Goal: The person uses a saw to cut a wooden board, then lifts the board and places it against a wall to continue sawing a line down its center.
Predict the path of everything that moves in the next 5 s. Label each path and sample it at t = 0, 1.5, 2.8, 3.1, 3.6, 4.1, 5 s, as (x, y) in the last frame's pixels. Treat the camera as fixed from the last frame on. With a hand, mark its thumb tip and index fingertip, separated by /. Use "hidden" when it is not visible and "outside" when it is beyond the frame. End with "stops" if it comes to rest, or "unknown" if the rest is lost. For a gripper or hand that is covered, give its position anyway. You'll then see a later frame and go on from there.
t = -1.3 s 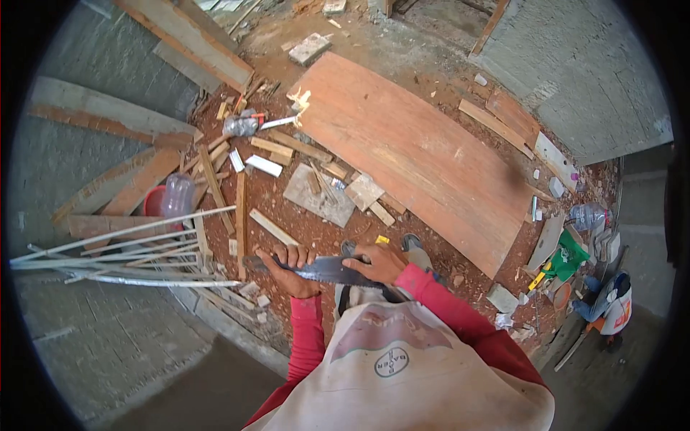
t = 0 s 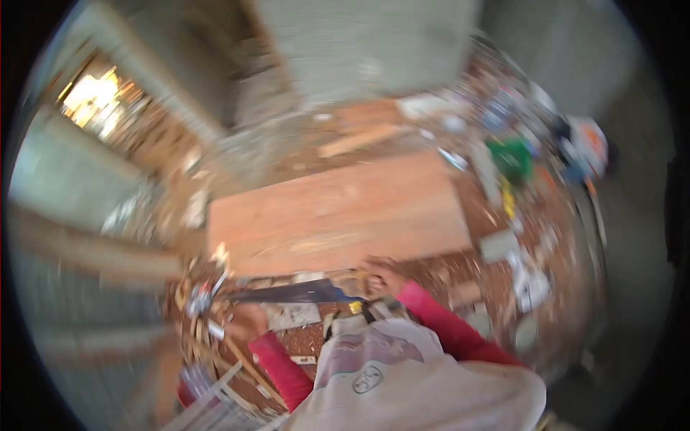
hand saw with wooden handle: (307, 291) (379, 260) (411, 305) (402, 343) (340, 332) (316, 322) (257, 306)
left hand: (218, 307)/(224, 291) (298, 210)/(307, 223) (401, 216)/(383, 237) (417, 253)/(392, 271) (299, 252)/(288, 270) (249, 249)/(259, 264) (215, 306)/(233, 301)
right hand: (364, 265)/(358, 273) (422, 282)/(419, 279) (418, 340)/(424, 331) (397, 379)/(404, 371) (359, 370)/(371, 361) (337, 353)/(350, 343) (283, 317)/(290, 304)

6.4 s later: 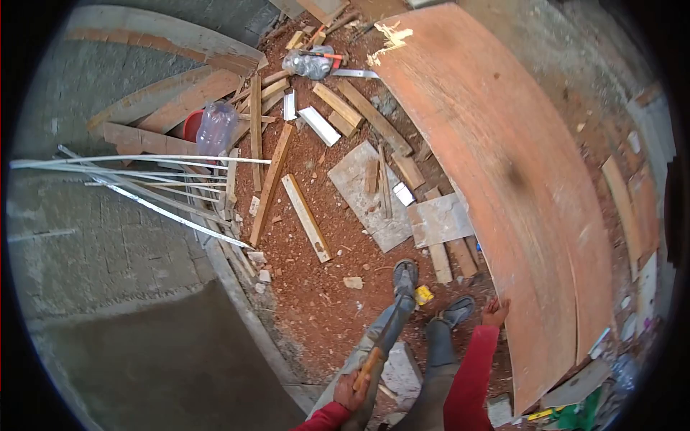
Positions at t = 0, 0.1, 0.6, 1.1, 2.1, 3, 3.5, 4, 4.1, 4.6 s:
hand saw with wooden handle: (390, 329) (387, 331) (306, 307) (316, 326) outside hidden hidden hidden hidden outside
large reddish plywood board: (512, 178) (529, 173) (585, 146) (574, 156) (627, 155) hidden hidden hidden hidden hidden
left hand: (370, 377)/(362, 380) (367, 374)/(360, 379) (293, 337)/(295, 346) (305, 337)/(310, 347) outside outside outside unknown
right hand: (509, 298)/(501, 296) (523, 304)/(514, 302) (640, 282)/(637, 274) (639, 305)/(632, 301) unknown

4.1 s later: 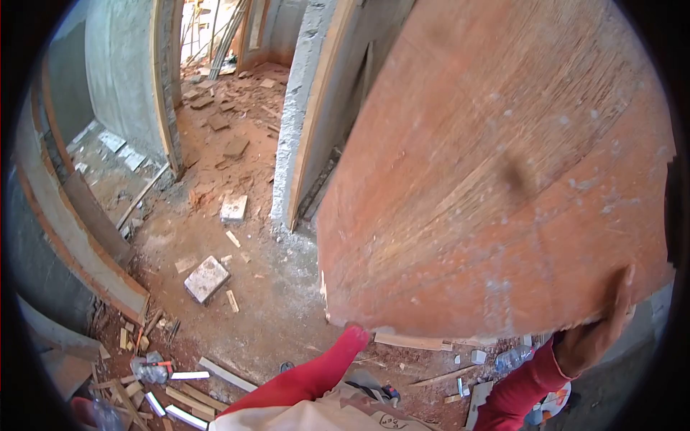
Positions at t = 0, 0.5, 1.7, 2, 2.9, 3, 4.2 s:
hand saw with wooden handle: hidden (291, 270) (262, 52) (250, 82) (238, 57) (241, 59) (252, 181)
large reddish plywood board: (501, 178) (399, 131) (355, 87) (365, 69) (335, 75) (332, 75) (310, 97)
left hand: (358, 328)/(362, 334) (298, 264)/(299, 268) (277, 60)/(269, 70) (271, 77)/(265, 82) (252, 57)/(248, 63) (253, 60)/(249, 66) (255, 202)/(260, 203)
right hand: (616, 288)/(624, 258) (496, 155)/(499, 151) (488, 137)/(488, 140) (445, 125)/(441, 130) (443, 109)/(443, 115) (443, 110)/(443, 117) (263, 182)/(263, 191)

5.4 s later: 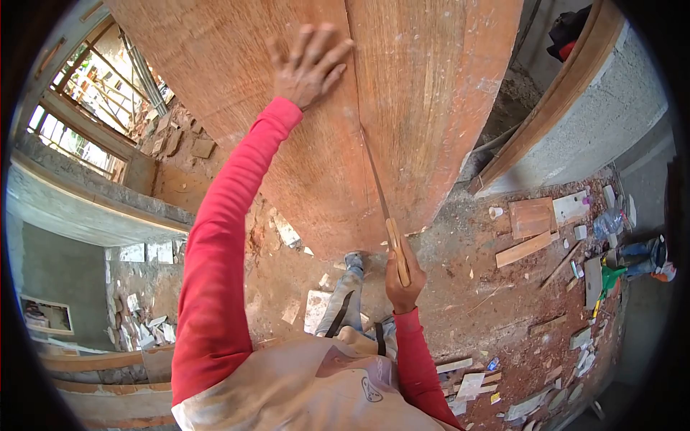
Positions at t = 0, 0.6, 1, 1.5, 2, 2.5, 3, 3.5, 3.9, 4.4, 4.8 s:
hand saw with wooden handle: (385, 207) (383, 194) (376, 187) (376, 197) (365, 151) (367, 153) (379, 212) (369, 170) (368, 162) (364, 143) (363, 148)
left hand: (345, 64)/(342, 33) (376, 94)/(366, 78) (378, 102)/(371, 73) (387, 97)/(367, 72) (387, 89)/(365, 71) (388, 89)/(365, 70) (388, 84)/(364, 67) (386, 85)/(363, 71) stops
right hand: (394, 253)/(404, 236) (387, 246)/(403, 220) (380, 227)/(395, 205) (379, 236)/(394, 215) (371, 188)/(382, 171) (372, 198)/(382, 182) (379, 238)/(392, 220) (366, 186)/(378, 171) (370, 195)/(380, 180) (368, 184)/(376, 170) (363, 172)/(375, 157)

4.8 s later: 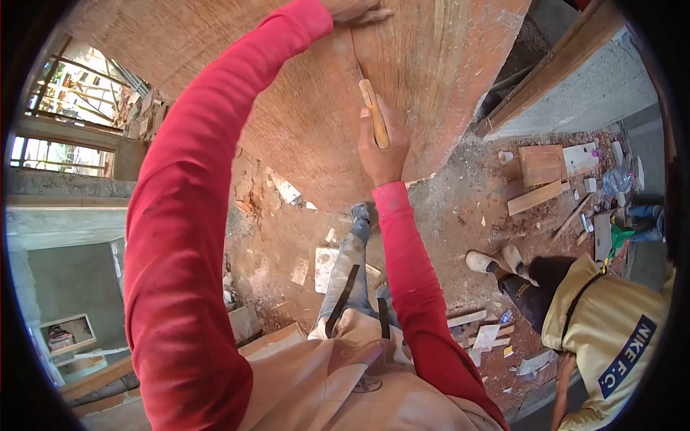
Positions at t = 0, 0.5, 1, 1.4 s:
left hand: (388, 12)/outside (381, 32)/(362, 1) stops
right hand: (367, 114)/(381, 94) (373, 112)/(383, 89) (371, 135)/(384, 114) (371, 123)/(381, 103)

